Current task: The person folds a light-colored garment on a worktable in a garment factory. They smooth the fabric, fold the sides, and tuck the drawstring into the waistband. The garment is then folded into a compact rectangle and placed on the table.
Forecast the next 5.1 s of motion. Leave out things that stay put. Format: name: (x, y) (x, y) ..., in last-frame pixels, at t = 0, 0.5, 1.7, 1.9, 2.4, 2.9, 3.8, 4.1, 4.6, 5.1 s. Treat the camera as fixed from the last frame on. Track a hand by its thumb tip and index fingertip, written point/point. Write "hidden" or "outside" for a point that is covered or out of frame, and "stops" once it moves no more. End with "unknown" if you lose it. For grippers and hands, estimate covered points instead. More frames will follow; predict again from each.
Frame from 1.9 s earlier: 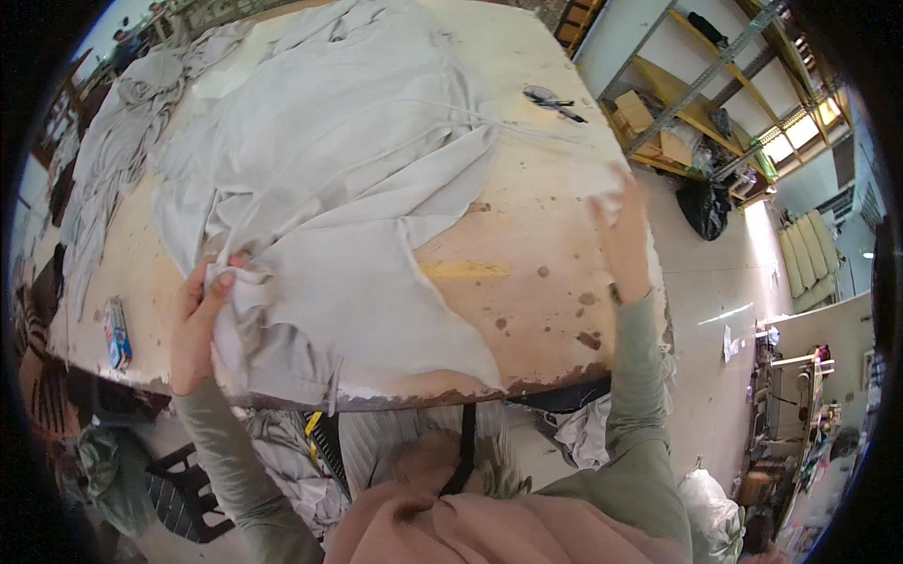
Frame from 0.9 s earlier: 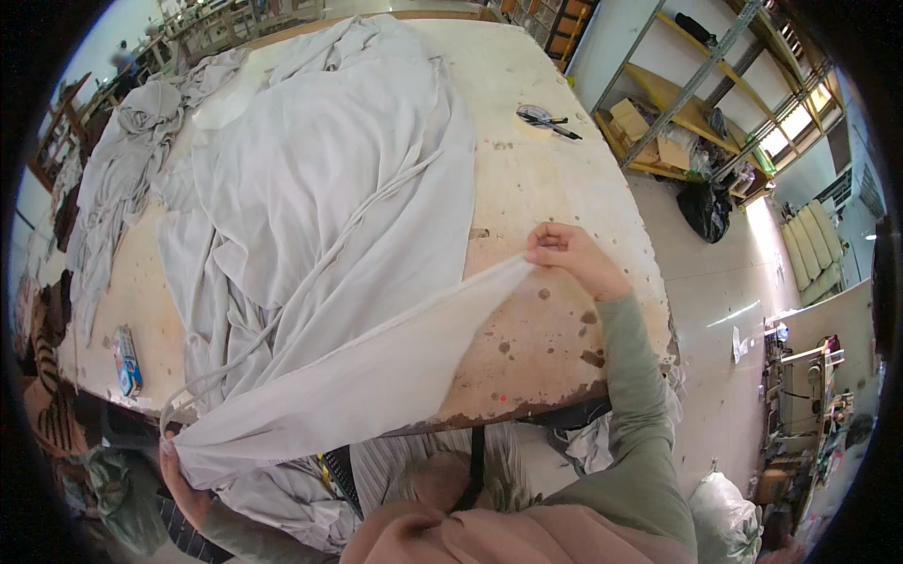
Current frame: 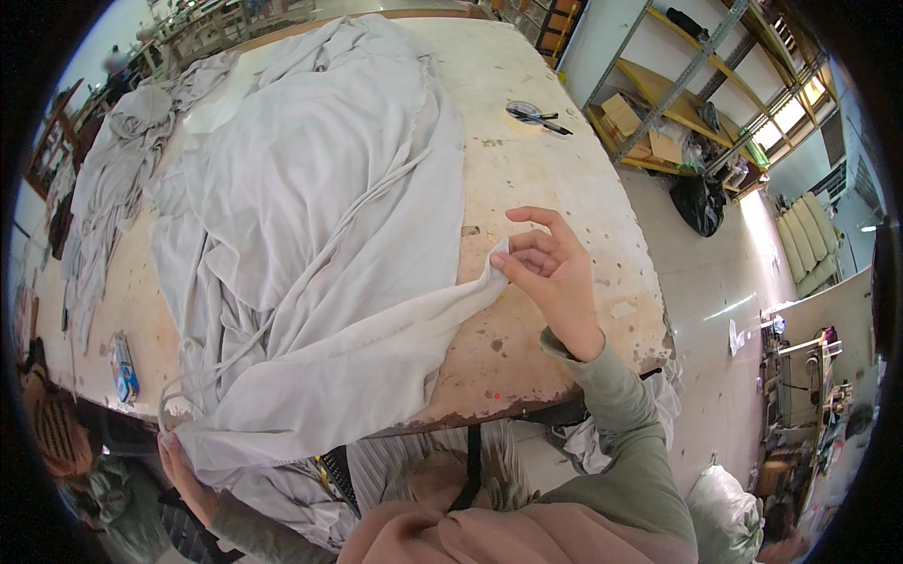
light grey drawstring garment: (317, 254) (303, 259) (300, 285) (303, 289) (312, 304) (274, 313) (288, 297) (310, 282) (276, 295) (308, 300)
left hand: (168, 437)/(170, 423) (410, 378)/(388, 354) (348, 433)/(352, 419) (350, 440)/(346, 425) (216, 418)/(211, 411) (233, 437)/(231, 423) (126, 395)/(128, 381) (114, 387)/(120, 372) (130, 443)/(125, 417) (453, 476)/(452, 456)
right hand: (499, 261)/(511, 216) (432, 353)/(442, 302) (619, 196)/(630, 180) (626, 201)/(637, 185) (625, 248)/(626, 234) (271, 434)/(257, 411) (451, 396)/(450, 389) (461, 374)/(457, 370) (542, 290)/(529, 287) (275, 364)/(258, 342)

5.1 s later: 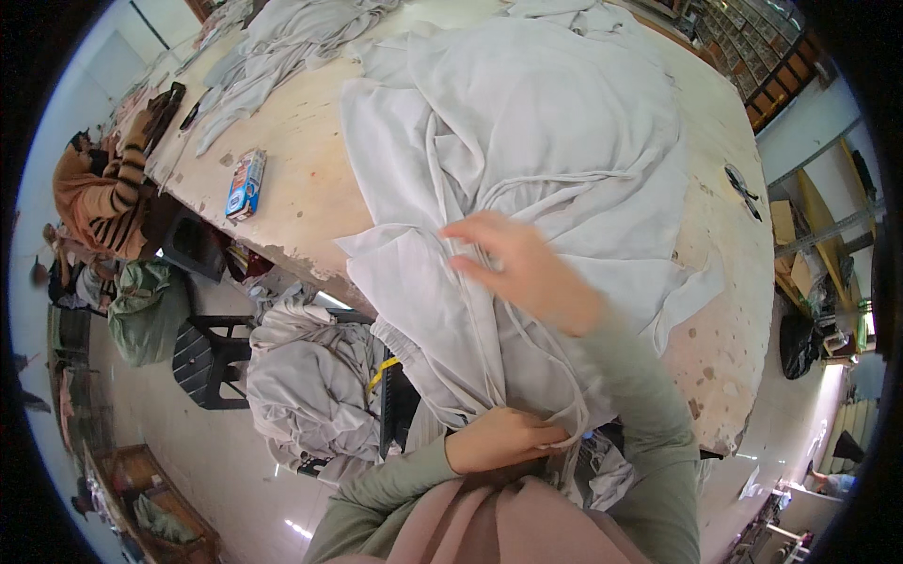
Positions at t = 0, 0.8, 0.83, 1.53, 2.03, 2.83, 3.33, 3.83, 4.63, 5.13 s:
light grey drawstring garment: (515, 226) (533, 253) (531, 251) (534, 255) (555, 236) (521, 274) (528, 259) (540, 250) (546, 252) (554, 221)
left hand: (549, 453)/(560, 434) (492, 470)/(516, 456) (488, 470)/(511, 456) (480, 460)/(498, 453) (484, 454)/(499, 447) (483, 471)/(497, 459) (482, 472)/(503, 461) (484, 470)/(503, 458) (442, 412)/(455, 399) (331, 278)/(371, 259)
right hand: (470, 265)/(461, 235) (683, 246)/(680, 237) (681, 250)/(677, 241) (700, 224)/(694, 216) (737, 231)/(744, 221) (709, 229)/(709, 233) (720, 272)/(718, 269) (694, 254)/(694, 242) (751, 247)/(750, 246) (712, 94)/(721, 69)

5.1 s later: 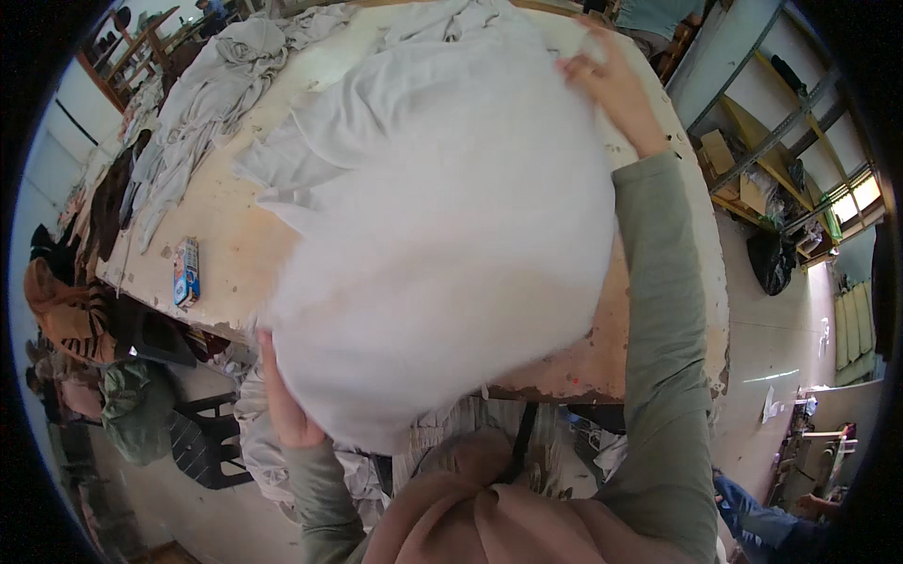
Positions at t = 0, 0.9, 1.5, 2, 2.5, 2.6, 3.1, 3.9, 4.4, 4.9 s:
light grey drawstring garment: (444, 233) (443, 247) (420, 263) (404, 246) (428, 234) (439, 229) (433, 216) (427, 233) (423, 235) (427, 258)
left hand: (264, 341)/(294, 315) (218, 314)/(235, 300) (262, 356)/(286, 355) (193, 306)/(213, 293) (251, 253)/(219, 240) (311, 219)/(298, 190) (445, 212)/(441, 214) (337, 237)/(337, 250) (290, 216)/(301, 226) (329, 400)/(328, 397)
right hand: (569, 53)/(576, 24) (703, 230)/(701, 230) (515, 242)/(528, 230) (582, 86)/(577, 78) (560, 184)/(557, 193) (520, 189)/(523, 199) (535, 255)/(543, 245) (562, 261)/(562, 271) (586, 241)/(586, 247) (421, 399)/(411, 385)

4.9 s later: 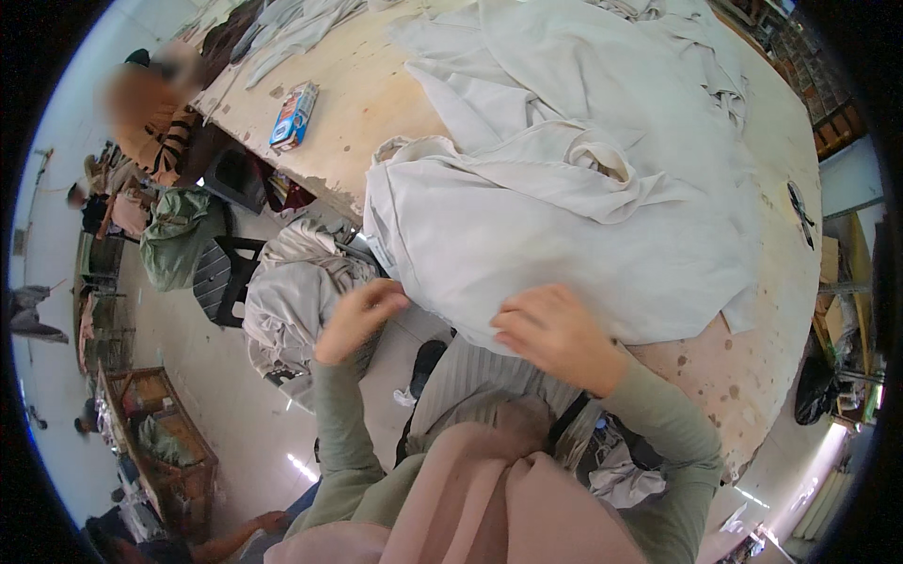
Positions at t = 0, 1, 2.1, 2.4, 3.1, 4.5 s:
light grey drawstring garment: (564, 204) (577, 199) (598, 175) (592, 173) (562, 154) (614, 275)
left hand: (400, 300)/(400, 296) (446, 294)/(421, 287) (477, 267)/(465, 244) (481, 292)/(481, 241) (181, 330)/(189, 285) (237, 216)/(248, 190)
right hand: (507, 345)/(506, 327) (472, 412)/(456, 398) (520, 309)/(514, 280) (547, 285)/(548, 268) (672, 214)/(681, 194) (758, 260)/(774, 248)

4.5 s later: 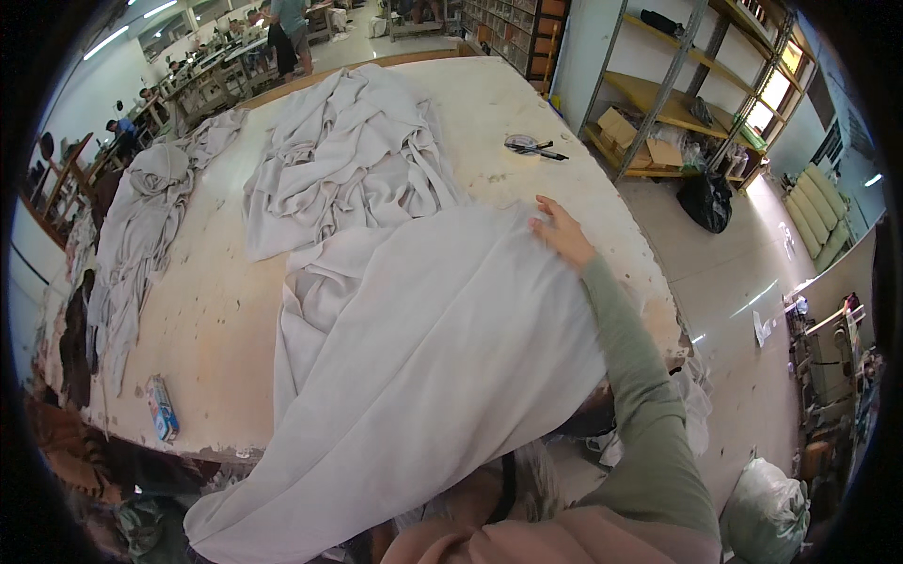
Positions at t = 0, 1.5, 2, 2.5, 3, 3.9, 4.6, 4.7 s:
light grey drawstring garment: (423, 360) (452, 390) (413, 397) (415, 278) (425, 302) (444, 329) (427, 346) (438, 342)
left hand: (177, 503)/(171, 482) (195, 530)/(189, 511) (138, 469)/(138, 456) (105, 327)/(110, 320) (174, 383)/(175, 375) (159, 393)/(161, 384) (150, 409)/(149, 398) (148, 401)/(146, 399)
right hand: (529, 223)/(538, 197) (582, 267)/(585, 256) (734, 219)/(730, 216) (770, 142)/(777, 149) (656, 278)/(664, 285) (659, 311)/(661, 307) (633, 358)/(624, 344) (629, 367)/(623, 351)

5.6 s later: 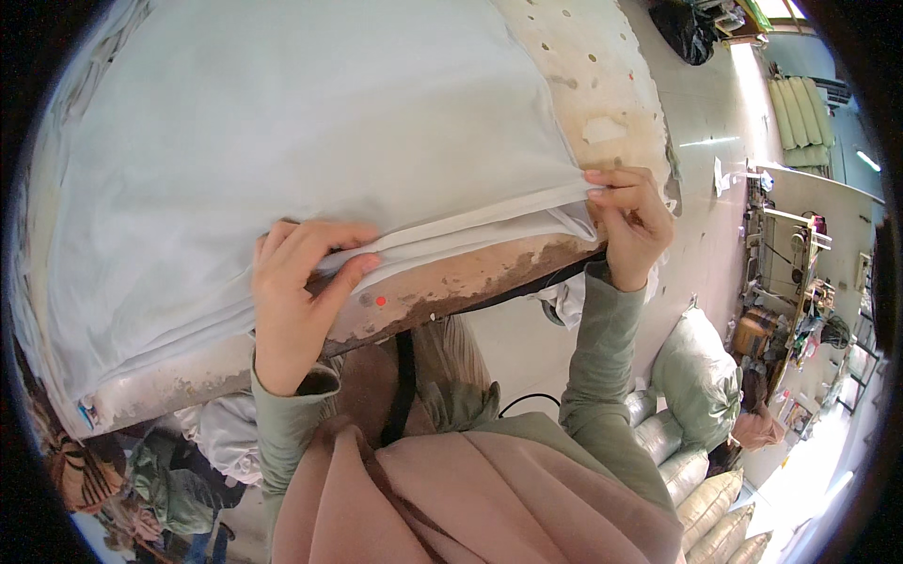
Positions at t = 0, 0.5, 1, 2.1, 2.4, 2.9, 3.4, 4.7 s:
light grey drawstring garment: (296, 155) (278, 162) (249, 149) (197, 265) (152, 248) (263, 176) (250, 201) (211, 452)
left hand: (364, 261)/(353, 240) (335, 241)/(325, 214) (315, 205)/(316, 176) (139, 402)/(128, 387) (42, 338)/(33, 326) (101, 323)/(81, 306) (81, 391)/(70, 375) (264, 444)/(253, 439)
right hand: (600, 193)/(599, 196) (591, 183)/(587, 176) (629, 138)/(629, 124) (721, 160)/(716, 165) outside (542, 123)/(553, 69) (632, 178)/(632, 158) (308, 310)/(302, 292)

